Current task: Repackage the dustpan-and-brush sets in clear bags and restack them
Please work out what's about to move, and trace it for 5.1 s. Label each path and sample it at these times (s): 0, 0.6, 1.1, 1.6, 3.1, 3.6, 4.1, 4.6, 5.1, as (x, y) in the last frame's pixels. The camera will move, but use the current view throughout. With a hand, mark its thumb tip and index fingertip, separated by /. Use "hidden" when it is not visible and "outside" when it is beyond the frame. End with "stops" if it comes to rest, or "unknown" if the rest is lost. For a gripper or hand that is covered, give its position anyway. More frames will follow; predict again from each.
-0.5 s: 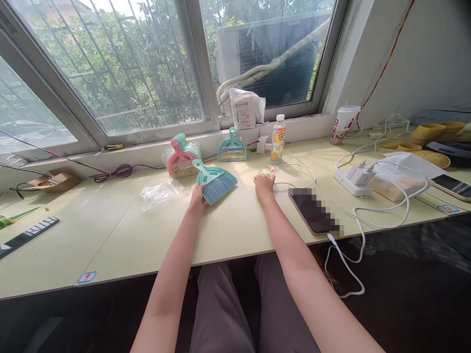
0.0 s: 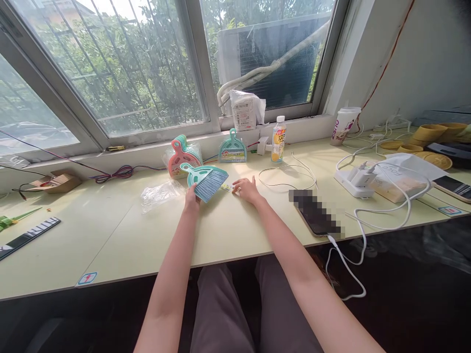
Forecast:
teal dustpan-and-brush set: (206, 181) (202, 183) (209, 185) (218, 182) (214, 193) (216, 193) (216, 181) (215, 177) (219, 175)
colorful paper label: (238, 189) (231, 203) (225, 192) (224, 189) (219, 195) (221, 194) (221, 185) stops
clear plastic bag: (160, 195) (160, 195) (160, 195) (160, 195) (170, 190) (184, 177) (182, 167) (186, 163) (201, 166)
left hand: (197, 182)/(197, 180) (193, 184)/(193, 182) (201, 184)/(200, 182) (219, 190)/(213, 181) (177, 196)/(184, 189) (187, 191)/(195, 183) (185, 177)/(179, 173) (205, 182)/(206, 173) (216, 187)/(215, 177)
right hand: (240, 190)/(235, 195) (234, 190)/(236, 188) (230, 183)/(236, 183) (234, 179)/(240, 176) (224, 190)/(223, 187) (225, 189)/(224, 185) (223, 182)/(225, 180) (223, 181)/(227, 176) (225, 179)/(230, 176)

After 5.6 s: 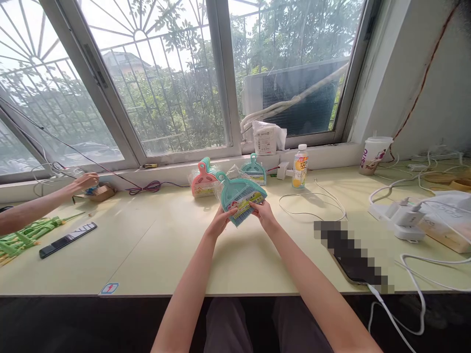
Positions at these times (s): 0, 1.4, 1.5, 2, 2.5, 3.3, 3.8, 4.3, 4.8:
teal dustpan-and-brush set: (241, 197) (239, 198) (239, 197) (242, 192) (244, 188) (230, 199) (237, 197) (241, 191) (243, 193)
clear plastic bag: (233, 188) (232, 189) (232, 190) (238, 188) (241, 187) (229, 198) (236, 197) (241, 192) (241, 194)
left hand: (237, 209)/(237, 199) (233, 206)/(233, 197) (234, 207)/(235, 198) (235, 204)/(239, 197) (239, 206)/(244, 198) (220, 195)/(236, 193) (232, 205)/(234, 200) (232, 199)/(232, 193) (238, 206)/(237, 195)
right hand: (247, 201)/(252, 199) (246, 207)/(251, 197) (246, 206)/(251, 197) (248, 203)/(254, 196) (251, 200)/(255, 194) (239, 209)/(240, 203) (247, 208)/(247, 202) (248, 205)/(251, 197) (252, 204)/(253, 198)

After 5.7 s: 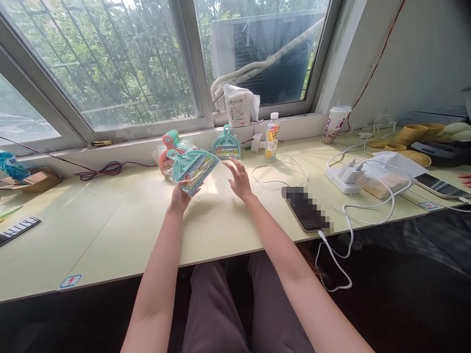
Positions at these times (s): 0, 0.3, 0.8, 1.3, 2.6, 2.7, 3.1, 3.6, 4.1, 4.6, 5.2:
teal dustpan-and-brush set: (192, 169) (204, 175) (214, 176) (208, 168) (172, 163) stops
colorful paper label: (198, 176) (209, 182) (217, 185) (209, 177) (175, 170) stops
clear plastic bag: (194, 170) (205, 175) (215, 177) (208, 169) (172, 163) stops
teal dustpan: (227, 145) (227, 145) (227, 145) (227, 145) (227, 145) (227, 145) (224, 149) (215, 163) (207, 180) (203, 178) (217, 179)
teal brush with blue bristles: (227, 144) (227, 144) (227, 144) (227, 144) (227, 144) (227, 144) (224, 148) (215, 163) (206, 180) (203, 177) (216, 178)
colorful paper label: (227, 152) (227, 152) (227, 152) (227, 152) (227, 152) (227, 152) (223, 156) (215, 171) (210, 188) (207, 183) (222, 180)
clear plastic bag: (227, 146) (227, 146) (227, 146) (227, 146) (227, 146) (227, 146) (224, 150) (214, 164) (207, 181) (204, 179) (215, 179)
left hand: (189, 181)/(192, 175) (199, 187)/(203, 182) (206, 184)/(209, 179) (195, 180)/(197, 179) (165, 175)/(158, 172) (165, 173)/(152, 169) (156, 168)/(146, 163) (178, 170)/(167, 162) (197, 179)/(200, 179) (191, 176)/(193, 173) (201, 180)/(207, 182)
right hand: (230, 176)/(223, 166) (226, 172)/(226, 174) (228, 176)/(230, 172) (221, 174)/(228, 174) (198, 159)/(202, 157) (216, 154)/(221, 152) (232, 157)/(237, 154) (227, 174)/(228, 168) (224, 186)/(224, 175) (216, 184)/(218, 191) (228, 178)/(232, 175)

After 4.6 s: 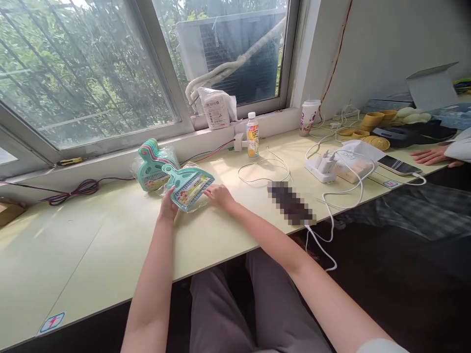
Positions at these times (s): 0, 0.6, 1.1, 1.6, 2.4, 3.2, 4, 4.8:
teal dustpan: (189, 186) (203, 185) (203, 183) (214, 174) (201, 188) (206, 195) (204, 196) (197, 202)
teal brush with blue bristles: (188, 185) (202, 185) (202, 183) (213, 174) (200, 188) (206, 195) (225, 183) (238, 193)
colorful paper label: (194, 191) (208, 186) (209, 183) (219, 175) (206, 190) (245, 168) stops
clear plastic bag: (190, 187) (201, 187) (193, 187) (143, 203) (132, 218) stops
left hand: (176, 186)/(178, 183) (186, 189)/(194, 190) (174, 188)/(179, 188) (150, 200)/(151, 196) (189, 187)/(192, 188) (191, 185)/(201, 189) (189, 187)/(194, 191) (180, 197)/(181, 201)
right hand: (202, 191)/(206, 197) (214, 183)/(218, 179) (215, 183)/(217, 177) (224, 177)/(226, 173) (212, 190)/(211, 189) (218, 178)/(215, 184) (223, 172)/(219, 181) (230, 184)/(234, 182)

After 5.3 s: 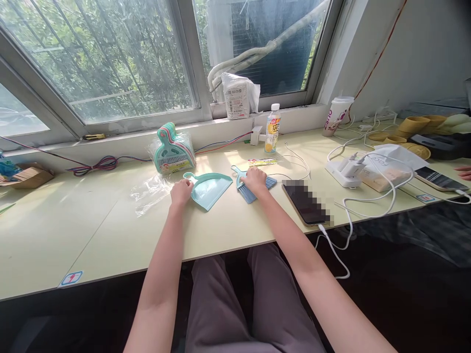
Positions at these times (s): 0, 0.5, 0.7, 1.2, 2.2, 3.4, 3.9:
teal dustpan: (210, 189) (239, 190) (239, 189) (236, 188) (220, 175) (201, 174) (204, 174)
teal brush with blue bristles: (251, 185) (236, 192) (235, 191) (235, 190) (218, 175) (201, 174) (204, 174)
colorful paper label: (261, 162) (261, 162) (261, 162) (261, 162) (261, 162) (236, 172) (223, 161)
left hand: (192, 183)/(193, 189) (222, 190)/(222, 195) (218, 191)/(220, 188) (214, 189)/(219, 190) (216, 172)/(215, 169) (192, 174)/(191, 173) (196, 173)/(195, 173)
right hand: (243, 177)/(247, 175) (230, 184)/(231, 182) (227, 185)/(229, 184) (224, 187)/(225, 186) (219, 161)/(221, 163) (228, 178)/(230, 174) (224, 165)/(224, 160)

